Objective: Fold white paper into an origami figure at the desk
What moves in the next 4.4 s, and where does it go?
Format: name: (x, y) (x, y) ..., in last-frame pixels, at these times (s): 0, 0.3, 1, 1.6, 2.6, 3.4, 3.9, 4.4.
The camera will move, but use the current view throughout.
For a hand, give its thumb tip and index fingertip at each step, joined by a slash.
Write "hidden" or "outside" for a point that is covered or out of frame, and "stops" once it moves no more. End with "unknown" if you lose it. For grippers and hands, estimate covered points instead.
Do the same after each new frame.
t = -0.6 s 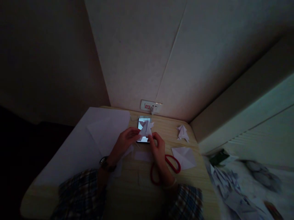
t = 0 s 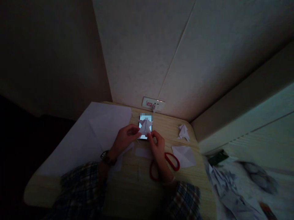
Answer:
small white origami figure: (145, 126) (146, 127) (174, 127) (178, 124) stops
creased white paper sheet: (104, 133) (104, 133) (104, 133) (104, 133) (104, 133) (113, 138) (117, 135) (130, 144)
left hand: (143, 134)/(139, 132) (143, 134)/(139, 132) (142, 131)/(139, 130) (142, 132)/(141, 132) (139, 130)/(139, 130) (106, 123)/(98, 113) (108, 118)/(102, 114) (125, 123)/(122, 116)
right hand: (148, 133)/(147, 139) (147, 133)/(147, 137) (172, 133)/(171, 130) (175, 133)/(171, 129) (160, 131)/(155, 132) (158, 133)/(153, 135) (155, 132)/(150, 129) (139, 139)/(140, 145)

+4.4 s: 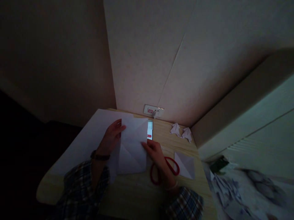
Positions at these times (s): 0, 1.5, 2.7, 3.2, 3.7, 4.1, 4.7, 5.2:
creased white paper sheet: (133, 145) (145, 145) (129, 133) (147, 146) (142, 147) (139, 147) (141, 148) (142, 152)
left hand: (129, 127)/(126, 121) (144, 135)/(143, 139) (132, 126)/(131, 130) (142, 135)/(143, 138) (141, 133)/(143, 133) (139, 128)/(144, 130) (146, 139)/(144, 134) (144, 136)/(143, 136)
right hand: (141, 143)/(141, 149) (153, 136)/(154, 129) (166, 132)/(161, 126) (158, 134)/(154, 133) (151, 140)/(152, 126) (145, 144)/(142, 130) (149, 138)/(149, 129) (149, 138)/(149, 141)

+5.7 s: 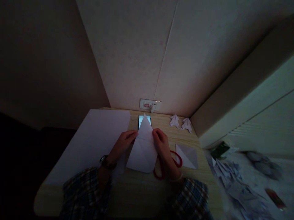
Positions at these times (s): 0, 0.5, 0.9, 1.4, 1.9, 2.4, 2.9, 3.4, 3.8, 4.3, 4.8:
creased white paper sheet: (143, 147) (142, 150) (141, 164) (142, 166) (139, 163) (141, 163) (142, 146) (148, 107) (134, 90) (138, 91) (145, 87)
left hand: (142, 132)/(140, 138) (142, 135)/(142, 136) (145, 145)/(146, 145) (145, 149)/(146, 148) (141, 137)/(141, 137) (134, 130)/(127, 138) (138, 131)/(133, 135) (140, 97)/(136, 99) (119, 83)/(115, 89) (121, 87)/(122, 85) (134, 93)/(133, 97)
right hand: (153, 131)/(152, 136) (150, 132)/(149, 137) (149, 134)/(150, 138) (157, 130)/(158, 137) (148, 136)/(151, 142) (142, 141)/(147, 148) (151, 131)/(153, 140) (162, 97)/(159, 93) (174, 102)/(163, 89) (157, 109)/(144, 104) (171, 94)/(165, 101)

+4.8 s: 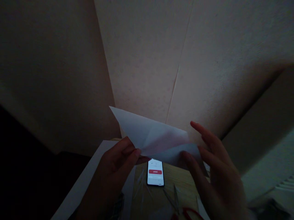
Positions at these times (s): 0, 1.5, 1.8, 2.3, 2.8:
creased white paper sheet: (155, 141) (149, 146) (150, 142) (149, 143) (153, 155)
left hand: (145, 149)/(144, 150) (145, 150)/(140, 153) (145, 149)/(139, 142) (143, 147)/(137, 141) (146, 151)/(144, 147)
right hand: (183, 152)/(177, 155) (183, 152)/(181, 159) (184, 154)/(185, 167) (183, 155)/(186, 171) (175, 156)/(174, 148)

